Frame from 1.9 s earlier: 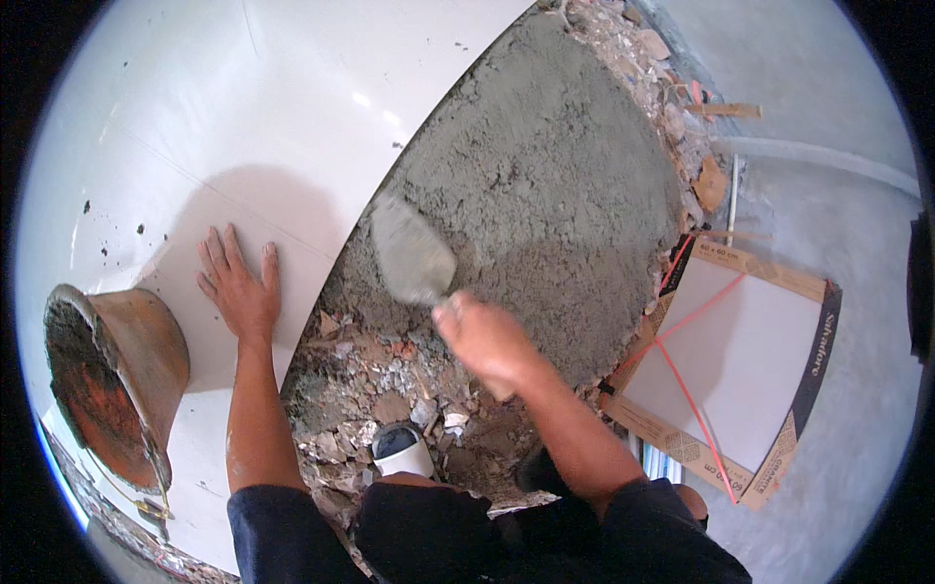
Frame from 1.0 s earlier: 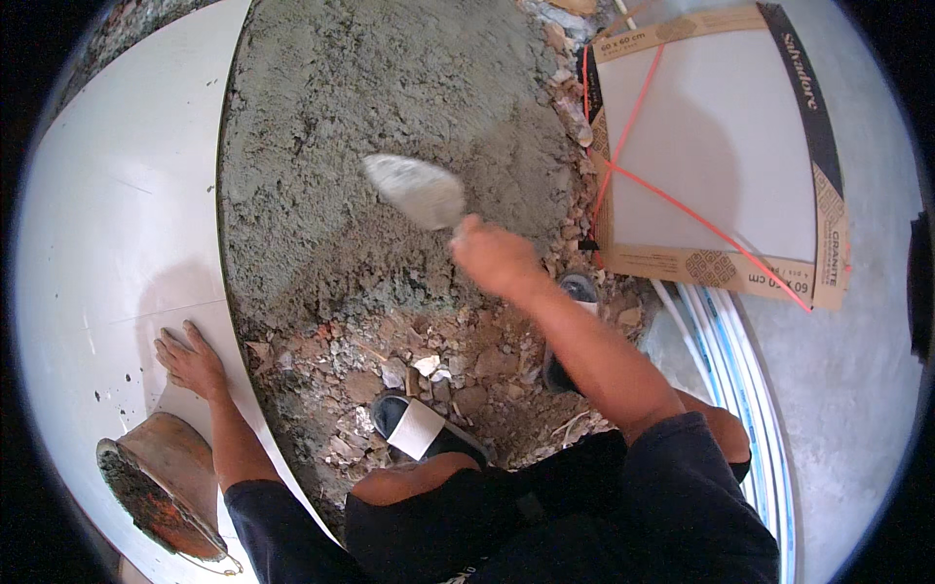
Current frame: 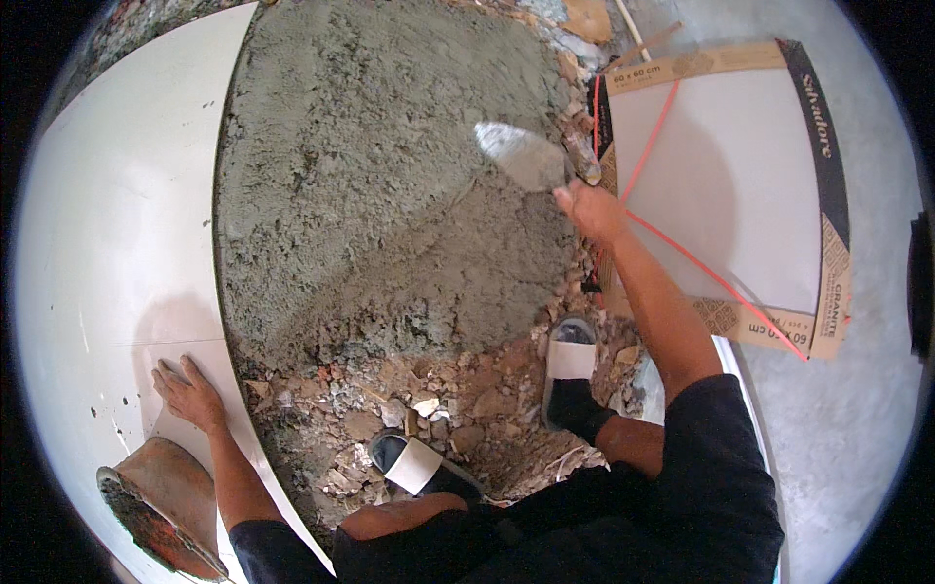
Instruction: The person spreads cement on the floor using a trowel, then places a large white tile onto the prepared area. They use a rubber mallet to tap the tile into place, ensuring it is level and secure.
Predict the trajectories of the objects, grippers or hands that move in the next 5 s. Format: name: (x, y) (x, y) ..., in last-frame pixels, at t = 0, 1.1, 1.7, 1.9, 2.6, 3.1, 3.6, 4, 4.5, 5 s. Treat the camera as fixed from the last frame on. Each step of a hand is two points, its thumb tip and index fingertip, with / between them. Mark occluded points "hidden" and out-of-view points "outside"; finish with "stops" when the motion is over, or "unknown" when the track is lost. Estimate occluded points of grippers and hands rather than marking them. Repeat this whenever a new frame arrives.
steel trowel with wooden handle: (535, 165) (523, 96) (450, 104) (530, 100) (343, 170) (533, 136) (567, 211) (522, 285) (429, 297) (217, 415)
right hand: (556, 194)/(574, 199) (529, 116)/(538, 129) (477, 133)/(495, 130) (532, 115)/(543, 123) (373, 178)/(398, 183) (535, 164)/(552, 162) (587, 242)/(601, 244) (536, 330)/(553, 319) (444, 365)/(455, 348) (301, 463)/(286, 418)

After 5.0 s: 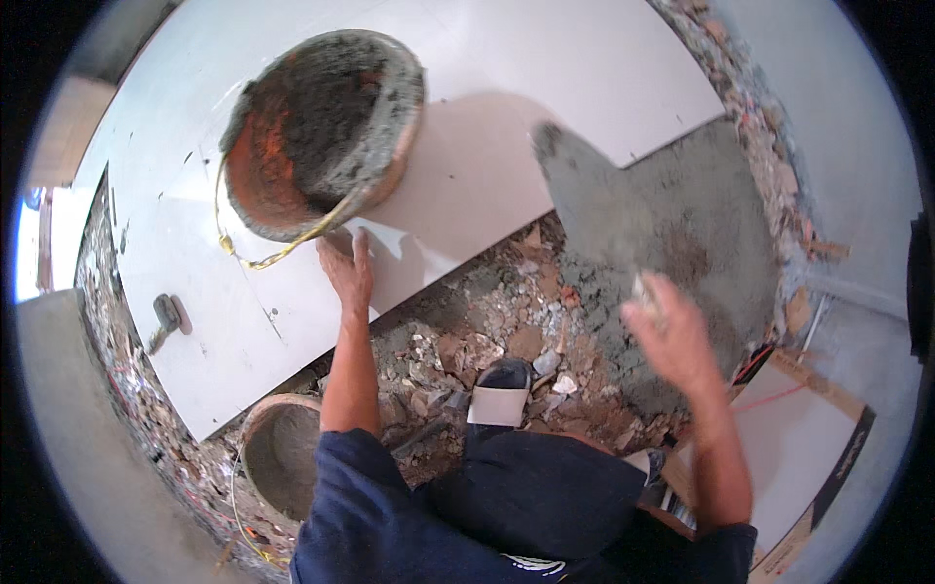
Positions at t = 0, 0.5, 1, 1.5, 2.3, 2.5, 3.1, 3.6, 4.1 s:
steel trowel with wooden handle: (611, 222) (350, 136) (351, 158) (440, 176) (754, 373) (771, 346) (767, 294) (770, 311) (765, 309)
left hand: (364, 232)/(340, 220) (385, 235)/(365, 219) (382, 241)/(367, 235) (357, 231)/(335, 213) (373, 295)/(334, 273) (387, 301)/(352, 274) (429, 340)/(412, 298) (426, 361)/(405, 324) (415, 396)/(390, 365)
right hand: (629, 308)/(643, 284) (390, 123)/(407, 118) (376, 163)/(410, 154) (518, 239)/(522, 230) (745, 396)/(739, 397) (751, 363)/(756, 366) (759, 305)/(750, 306) (769, 325)/(767, 330) (757, 333)/(761, 333)

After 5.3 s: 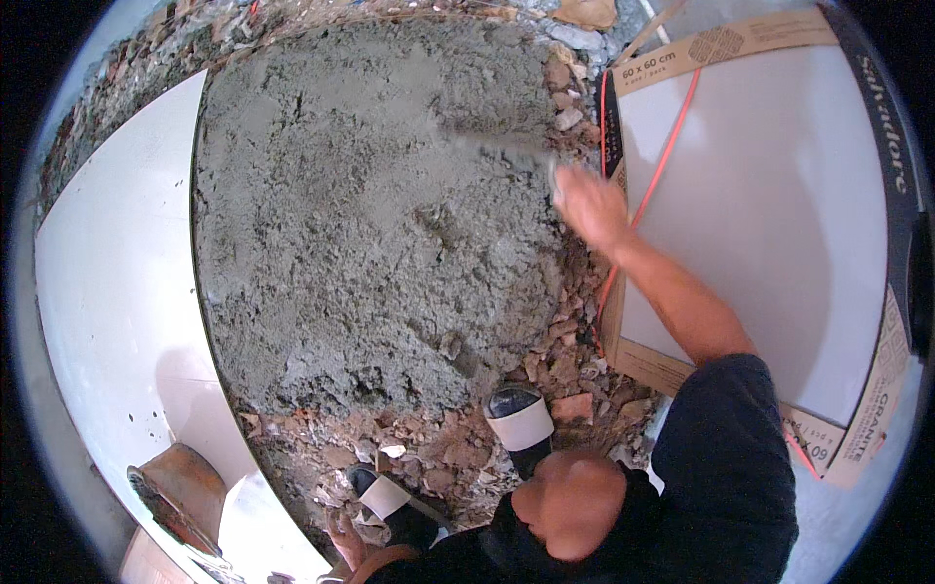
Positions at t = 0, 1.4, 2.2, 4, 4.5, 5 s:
steel trowel with wooden handle: (520, 149) (384, 269) (271, 104) (305, 247) (387, 172) (426, 181)
left hand: (343, 518)/(333, 512) (296, 503)/(291, 496) (202, 342)/(175, 346) unknown
right hand: (566, 191)/(574, 182) (383, 317)/(396, 316) (293, 102)/(322, 79) (312, 288)/(328, 302) (412, 211)/(442, 205) (432, 203)/(449, 227)

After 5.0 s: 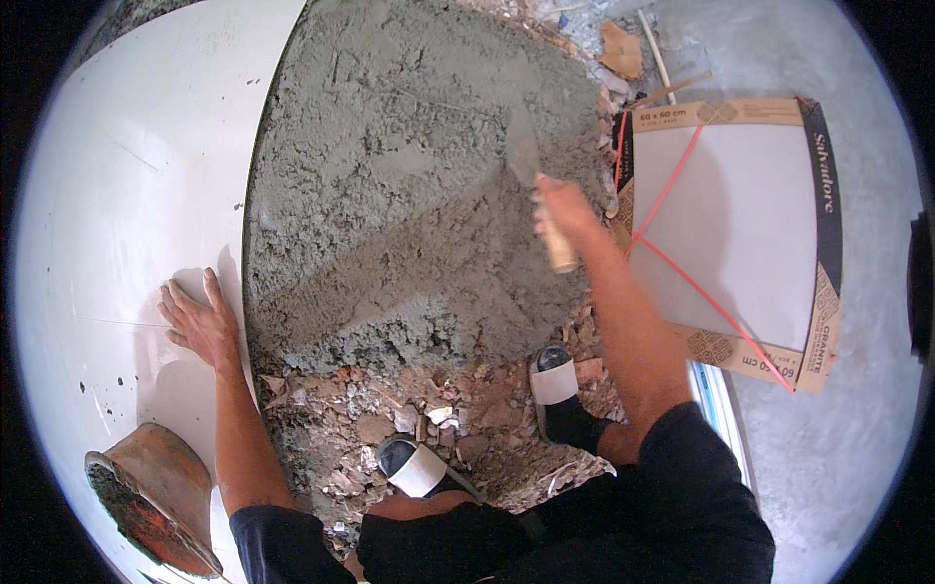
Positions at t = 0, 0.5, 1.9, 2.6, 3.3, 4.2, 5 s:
steel trowel with wooden handle: (524, 158) (508, 152) (477, 345) (111, 494) (177, 509) (480, 452) (567, 341)
left hand: (209, 274)/(167, 282) (208, 270)/(167, 277) (244, 447)/(221, 438) (223, 460)/(216, 468) (236, 457)/(221, 459) (203, 467)/(195, 488) (260, 470)/(224, 488)
right hand: (531, 175)/(529, 199) (510, 185)/(534, 183) (496, 373)/(498, 376) (144, 519)/(112, 480) (171, 508)/(156, 483) (570, 486)/(574, 434) (588, 368)/(593, 367)

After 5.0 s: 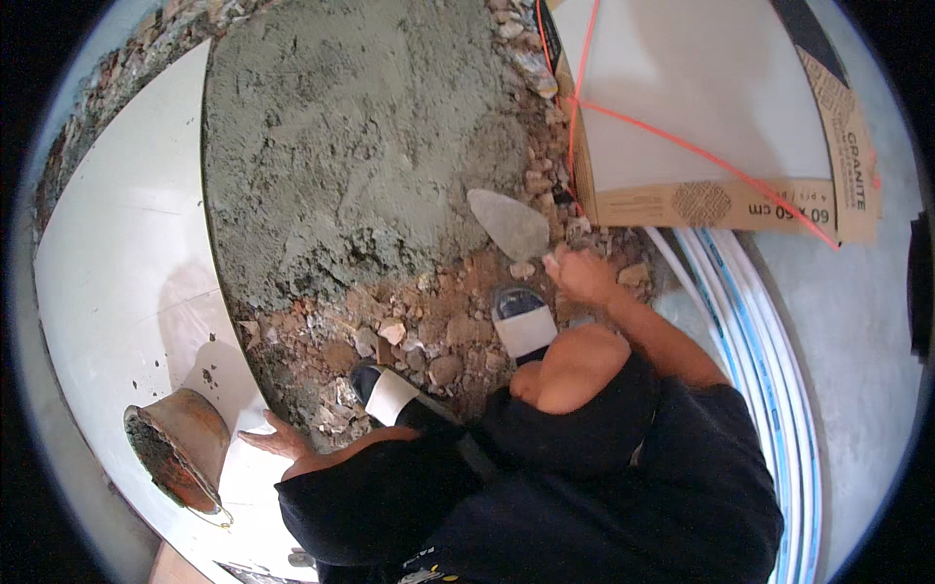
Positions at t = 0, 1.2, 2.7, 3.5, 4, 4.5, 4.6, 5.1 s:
steel trowel with wooden handle: (520, 234) (566, 249) hidden hidden hidden hidden hidden hidden
left hand: (263, 414)/(238, 435) (297, 360)/(290, 351) outside outside/(681, 583) (675, 572)/(692, 565) (674, 578)/(689, 571) (674, 579)/(689, 571) (682, 573)/(695, 562)
right hand: (549, 260)/(567, 260) (591, 231)/(587, 216) outside outside/(237, 579) outside outside outside outside

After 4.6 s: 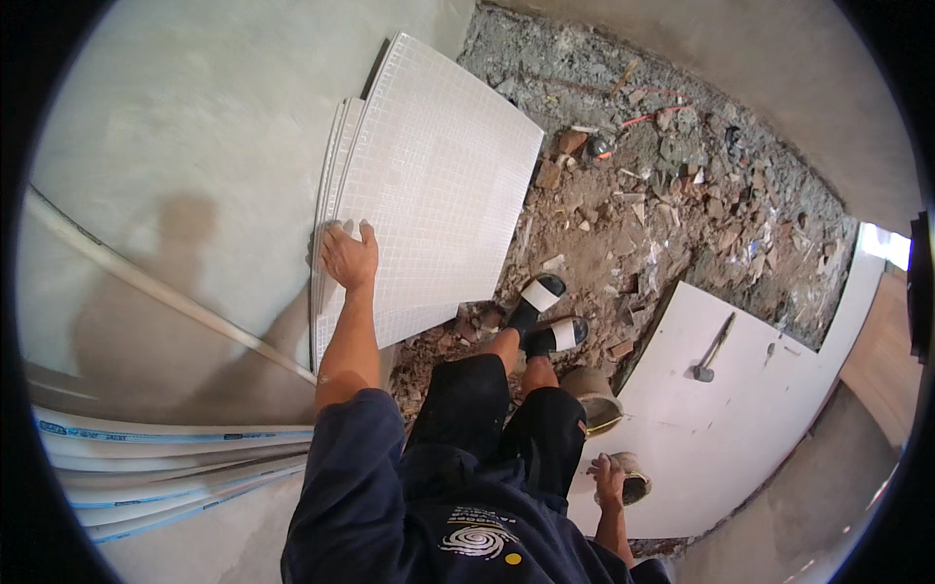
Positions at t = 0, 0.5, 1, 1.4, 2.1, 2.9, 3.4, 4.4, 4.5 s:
large white square tile: (435, 187) (442, 189) (508, 195) (597, 224) (611, 268) (658, 522) outside outside outside
left hand: (364, 226)/(338, 228) (352, 235)/(334, 245) (426, 269)/(410, 281) (514, 209)/(509, 217) (607, 16)/(597, 53) unknown
right hand: (603, 457)/(599, 455) (606, 457)/(601, 460) (550, 370)/(551, 358) (485, 373)/(516, 341) (497, 406)/(520, 374) (596, 573)/(599, 565) outside/(548, 572) outside outside

